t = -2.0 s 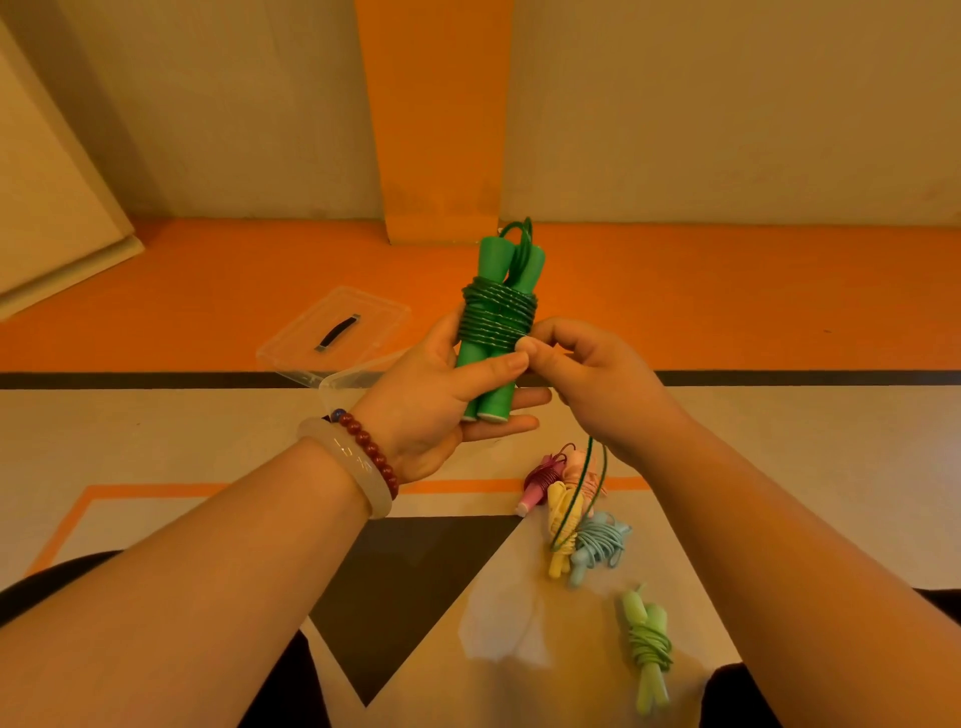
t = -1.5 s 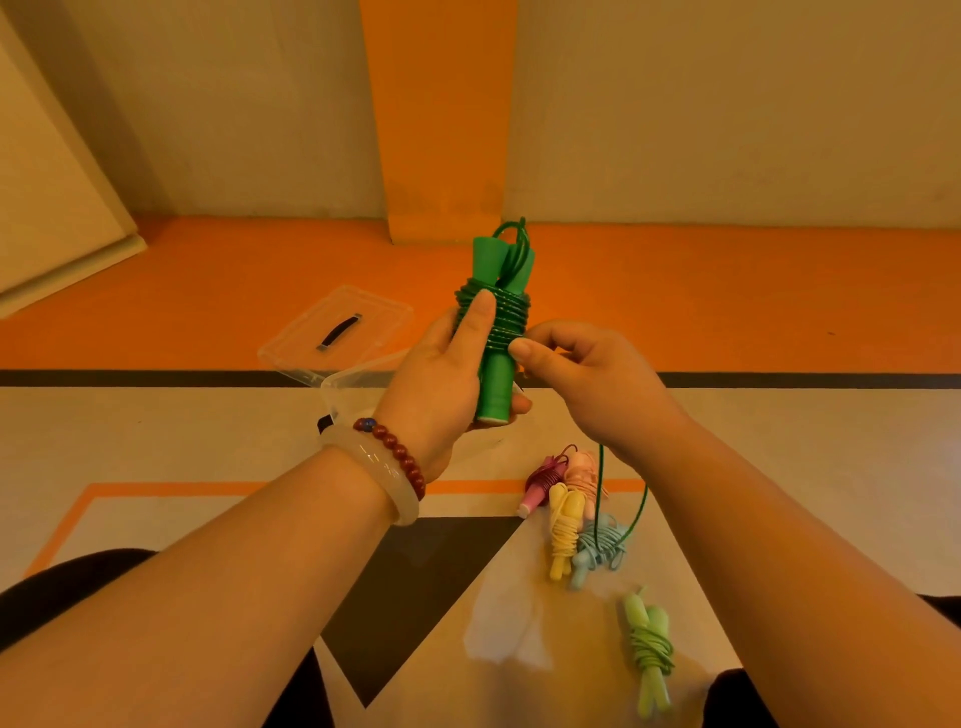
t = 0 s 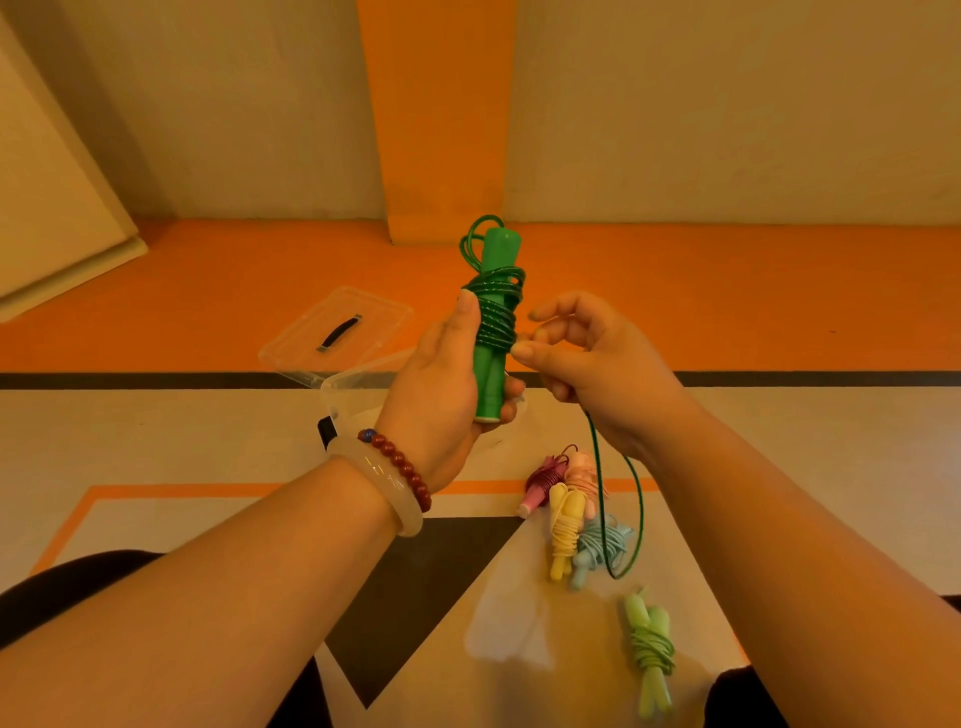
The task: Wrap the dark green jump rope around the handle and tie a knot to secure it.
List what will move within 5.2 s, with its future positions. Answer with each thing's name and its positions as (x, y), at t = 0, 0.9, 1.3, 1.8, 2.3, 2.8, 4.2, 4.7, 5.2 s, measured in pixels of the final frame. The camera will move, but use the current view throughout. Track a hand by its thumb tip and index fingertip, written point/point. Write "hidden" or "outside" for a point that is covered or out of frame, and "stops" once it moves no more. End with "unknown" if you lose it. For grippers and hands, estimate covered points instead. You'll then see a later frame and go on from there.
dark green jump rope: (495, 317) (486, 320) (492, 318) (497, 321) (504, 327) (479, 303) (448, 320) (473, 326) (488, 326)
left hand: (468, 290)/(511, 319) (493, 306)/(503, 316) (479, 292)/(503, 325) (484, 295)/(511, 323) (494, 309)/(518, 320) (462, 277)/(492, 301) (486, 292)/(468, 301) (480, 289)/(499, 312) (474, 291)/(518, 315)
right hand: (510, 349)/(523, 321) (498, 347)/(511, 365) (512, 346)/(524, 340) (511, 348)/(510, 278) (527, 336)/(523, 278) (522, 332)/(530, 336) (476, 354)/(459, 332) (511, 354)/(514, 368) (507, 353)/(521, 363)

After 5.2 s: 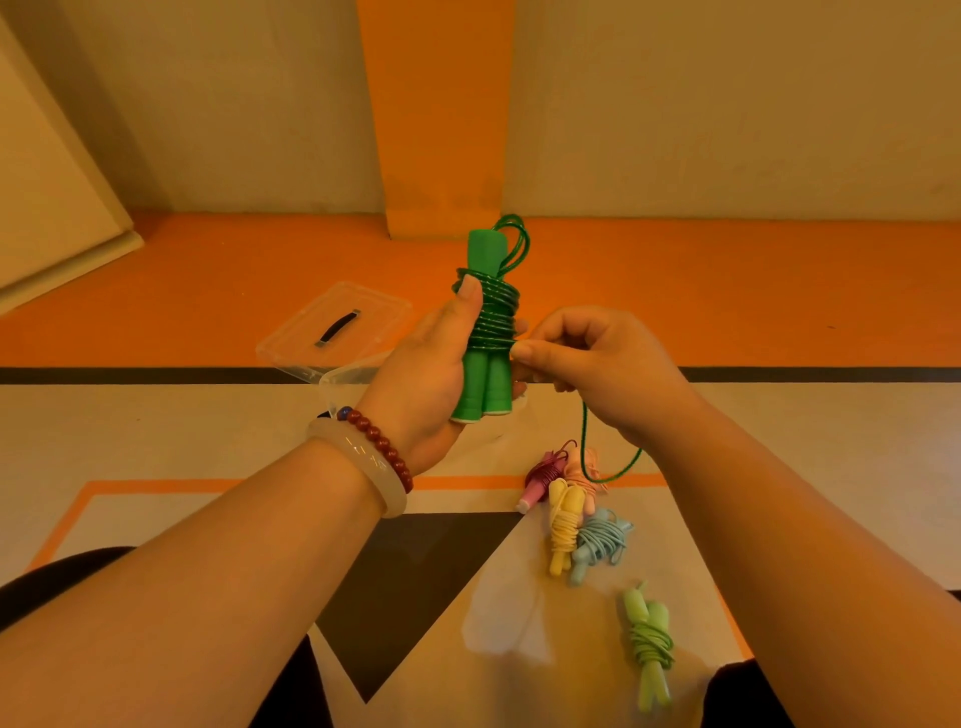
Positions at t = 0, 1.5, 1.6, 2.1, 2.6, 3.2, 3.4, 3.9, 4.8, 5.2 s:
dark green jump rope: (490, 320) (468, 326) (470, 330) (478, 330) (469, 339) (487, 331) (479, 339) (459, 330) (446, 330) (455, 333)
left hand: (476, 284)/(520, 308) (513, 321)/(507, 314) (512, 324)/(508, 317) (498, 314)/(497, 306) (507, 325)/(492, 326) (494, 313)/(506, 311) (496, 319)/(502, 319) (502, 320)/(483, 311) (427, 258)/(463, 294) (457, 263)/(474, 300)
right hand: (509, 347)/(524, 357) (503, 355)/(503, 373) (501, 357)/(503, 371) (508, 342)/(512, 375) (503, 357)/(512, 389) (504, 341)/(511, 377) (500, 362)/(508, 394) (530, 345)/(538, 379) (510, 347)/(510, 378) (512, 342)/(514, 374)

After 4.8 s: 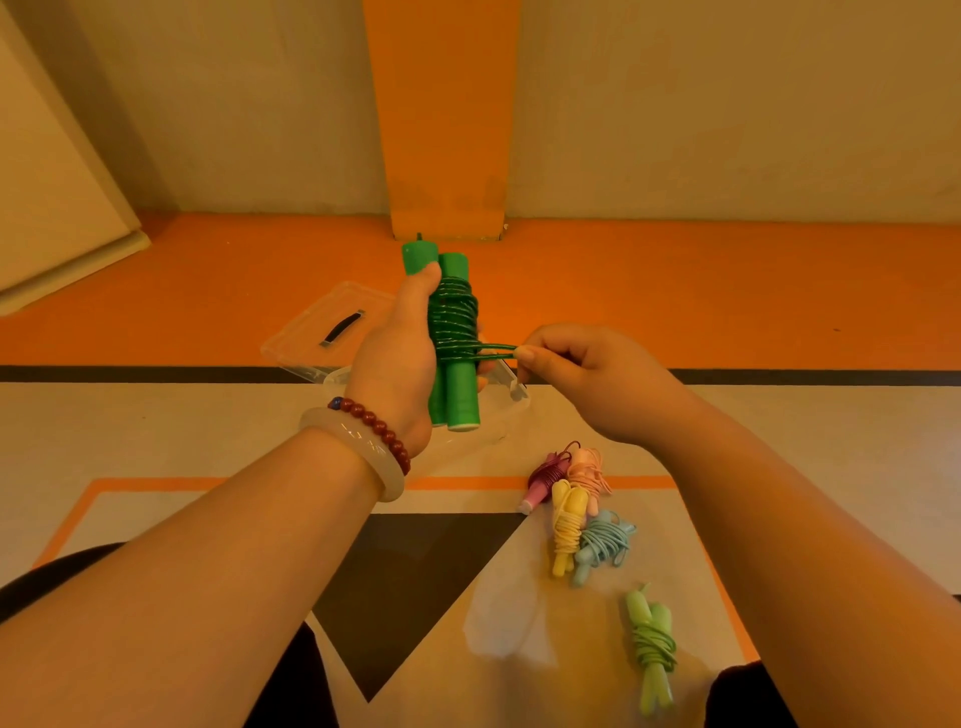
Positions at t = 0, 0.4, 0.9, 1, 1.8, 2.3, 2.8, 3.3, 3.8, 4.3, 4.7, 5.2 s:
dark green jump rope: (452, 330) (460, 333) (471, 338) (466, 342) (473, 326) (486, 353) (482, 347) (487, 361) (513, 385) (511, 391) (509, 390) (522, 388)
left hand: (433, 259)/(468, 294) (463, 263)/(479, 300) (480, 301)/(494, 306) (494, 293)/(494, 317) (492, 303)/(495, 300) (505, 309)/(519, 322) (489, 294)/(506, 309) (493, 309)/(511, 323) (514, 319)/(538, 338) (504, 342)/(515, 286) (505, 308)/(500, 295) (506, 306)/(504, 322)
right hand: (515, 347)/(515, 378) (517, 343)/(518, 374) (522, 342)/(532, 379) (509, 353)/(516, 388) (541, 319)/(541, 346) (495, 353)/(508, 379) (569, 293)/(572, 293) (570, 280)/(569, 253) (593, 268)/(596, 250) (557, 319)/(546, 283) (553, 291)/(539, 248) (554, 294)/(534, 265)

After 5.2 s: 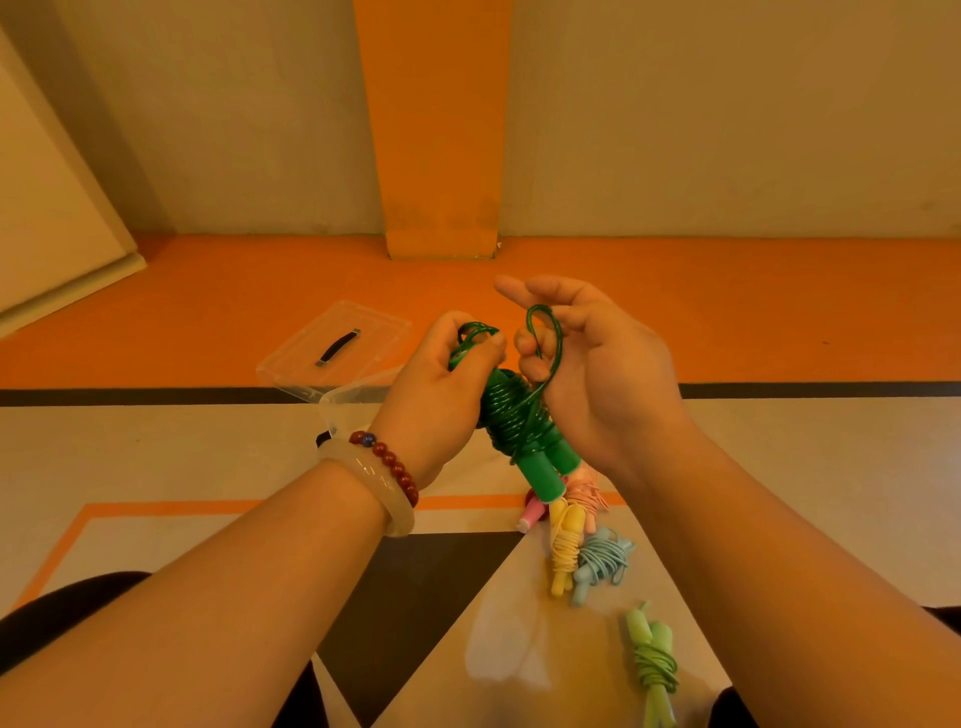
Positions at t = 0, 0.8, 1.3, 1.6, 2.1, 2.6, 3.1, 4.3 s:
dark green jump rope: (517, 411) (536, 445) (557, 489) (540, 469) (506, 437) (509, 409) (508, 413) (509, 421)
left hand: (500, 331)/(498, 346) (540, 389)/(537, 366) (606, 442)/(596, 406) (556, 406)/(555, 392) (530, 370)/(502, 359) (477, 309)/(486, 318) (473, 321)/(484, 309) (459, 336)/(472, 351)
right hand: (546, 319)/(526, 292) (577, 305)/(551, 277) (597, 273)/(568, 297) (574, 273)/(539, 301) (511, 312)/(484, 335) (538, 285)/(517, 304) (505, 325)/(486, 315) (492, 335)/(474, 329)

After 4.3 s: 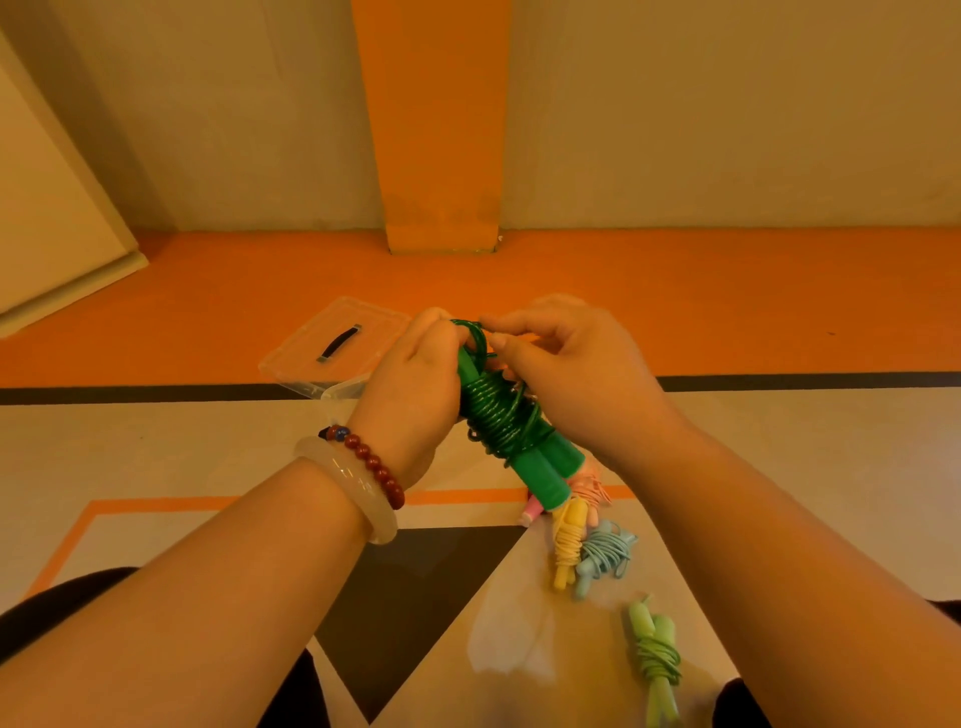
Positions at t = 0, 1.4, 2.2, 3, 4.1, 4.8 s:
dark green jump rope: (506, 414) (493, 411) (501, 381) (481, 373) (484, 367) (527, 394)
left hand: (455, 329)/(468, 344) (460, 324)/(480, 329) (453, 310)/(473, 313) (437, 299)/(457, 305) (446, 316)/(452, 318) (501, 366)/(507, 290)
right hand: (488, 328)/(470, 322) (430, 372)/(464, 323) (549, 290)/(523, 316) (510, 288)/(500, 271) (540, 279)/(526, 237) (540, 270)/(528, 291)

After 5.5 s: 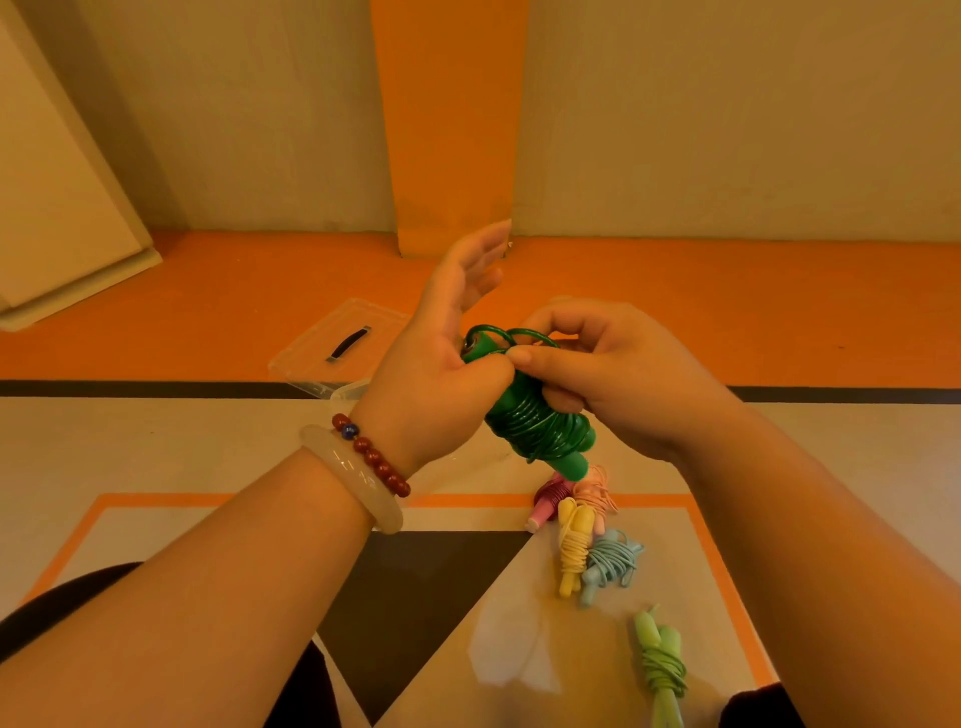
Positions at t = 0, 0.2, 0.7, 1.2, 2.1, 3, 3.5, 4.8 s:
dark green jump rope: (530, 411) (521, 397) (521, 383) (504, 367) (521, 386) (525, 385) (521, 371) (545, 384)
left hand: (512, 358)/(515, 227) (517, 340)/(496, 248) (495, 305)/(520, 275) (501, 308)/(528, 268) (531, 340)/(526, 310) (526, 352)/(533, 319) (527, 357)/(538, 321) (516, 325)/(535, 330)
right hand: (507, 356)/(506, 365) (514, 328)/(512, 346) (522, 313)/(514, 327) (542, 306)/(516, 303) (540, 321)/(539, 316) (545, 328)/(528, 316) (524, 330)/(513, 312) (538, 322)/(533, 318)

